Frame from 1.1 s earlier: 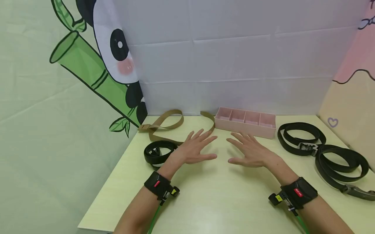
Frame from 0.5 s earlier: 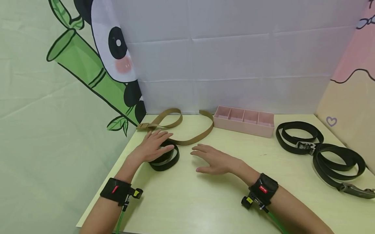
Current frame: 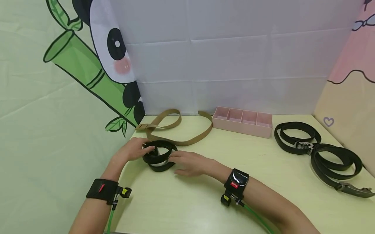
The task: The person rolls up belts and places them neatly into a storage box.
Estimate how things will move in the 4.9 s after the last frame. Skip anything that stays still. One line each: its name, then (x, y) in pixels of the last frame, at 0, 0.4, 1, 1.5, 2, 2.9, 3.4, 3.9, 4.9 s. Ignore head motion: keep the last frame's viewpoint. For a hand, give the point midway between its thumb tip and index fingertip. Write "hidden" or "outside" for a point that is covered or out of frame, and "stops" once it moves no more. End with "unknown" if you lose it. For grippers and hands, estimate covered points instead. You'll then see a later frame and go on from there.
black belt with metal buckle: (160, 155) (160, 157) (192, 163) (215, 161) (216, 154) (217, 163) (219, 159) (217, 160) (214, 161)
left hand: (148, 146) (144, 150) (172, 157) (189, 154) (188, 157) (195, 164) (198, 176) stops
right hand: (167, 167) (166, 167) (211, 172) (240, 168) (250, 164) (223, 163) (216, 179) (218, 183) (231, 171)

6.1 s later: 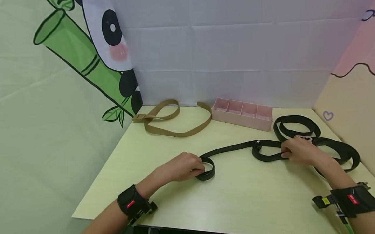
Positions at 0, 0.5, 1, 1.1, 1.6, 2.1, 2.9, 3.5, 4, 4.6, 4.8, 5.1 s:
black belt with metal buckle: (234, 149) (231, 142) (214, 165) (213, 165) (216, 166) (217, 167) (230, 160) (224, 155) (221, 156) (218, 151) stops
left hand: (194, 173) (192, 173) (192, 173) (192, 172) (195, 170) (196, 172) (200, 166) (198, 156) (198, 150) stops
right hand: (277, 157) (250, 155) (194, 153) (195, 153) (204, 154) (206, 158) (226, 162) (227, 180) (238, 175) (203, 177) (202, 175) (205, 179)

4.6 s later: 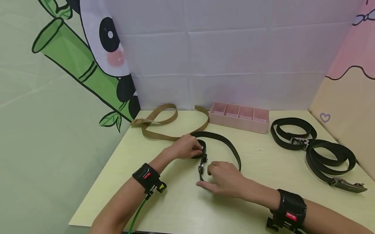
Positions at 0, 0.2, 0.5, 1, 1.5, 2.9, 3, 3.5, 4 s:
black belt with metal buckle: (216, 155) (215, 154) (215, 154) (208, 155) (208, 157) (210, 160) (210, 161) (210, 163) (211, 164)
left hand: (195, 153) (194, 154) (193, 154) (197, 158) (198, 158) (206, 167) (206, 168) (206, 171) (206, 172)
right hand: (200, 181) (199, 178) (202, 182) (196, 179) (224, 165) (218, 179) (216, 180) (207, 147) (205, 150)

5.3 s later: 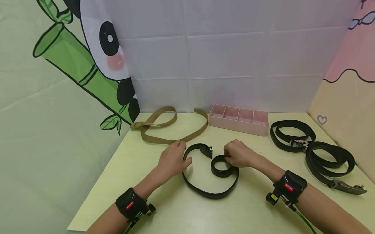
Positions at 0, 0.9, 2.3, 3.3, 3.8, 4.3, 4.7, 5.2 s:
left hand: (182, 157) (200, 146) (203, 158) (205, 157) (206, 162) (201, 160) (198, 156) (195, 156)
right hand: (220, 158) (220, 161) (216, 164) (212, 164) (212, 163) (226, 168) (234, 187) (192, 192)

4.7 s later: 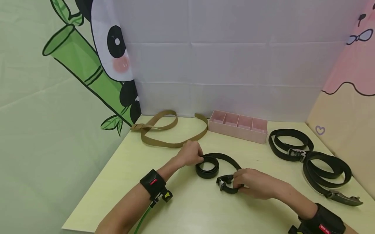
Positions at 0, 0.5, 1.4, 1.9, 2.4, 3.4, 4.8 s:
black belt with metal buckle: (217, 171) (208, 170) (205, 174) (201, 174) (202, 174) (203, 171) (202, 170)
left hand: (196, 160) (194, 160) (196, 160) (195, 162) (198, 163) (176, 162) (195, 152)
right hand: (232, 191) (190, 195) (216, 180) (207, 183) stops

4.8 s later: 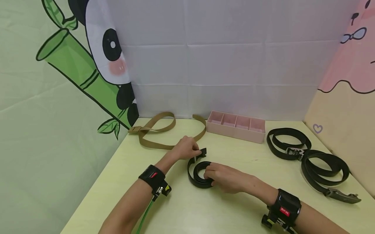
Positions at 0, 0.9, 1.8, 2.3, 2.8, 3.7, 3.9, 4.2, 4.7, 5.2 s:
black belt with metal buckle: (201, 172) (203, 173) (204, 172) (203, 173) (204, 162) (213, 155) (213, 155) (219, 152) (237, 136) (249, 124)
left hand: (193, 154) (195, 160) (197, 161) (195, 165) (194, 153) (204, 142) (205, 142) (209, 140) (224, 130) (240, 123)
right hand: (204, 182) (203, 182) (202, 182) (203, 182) (214, 152) (214, 155) (214, 155) (218, 151) (233, 136) (244, 125)

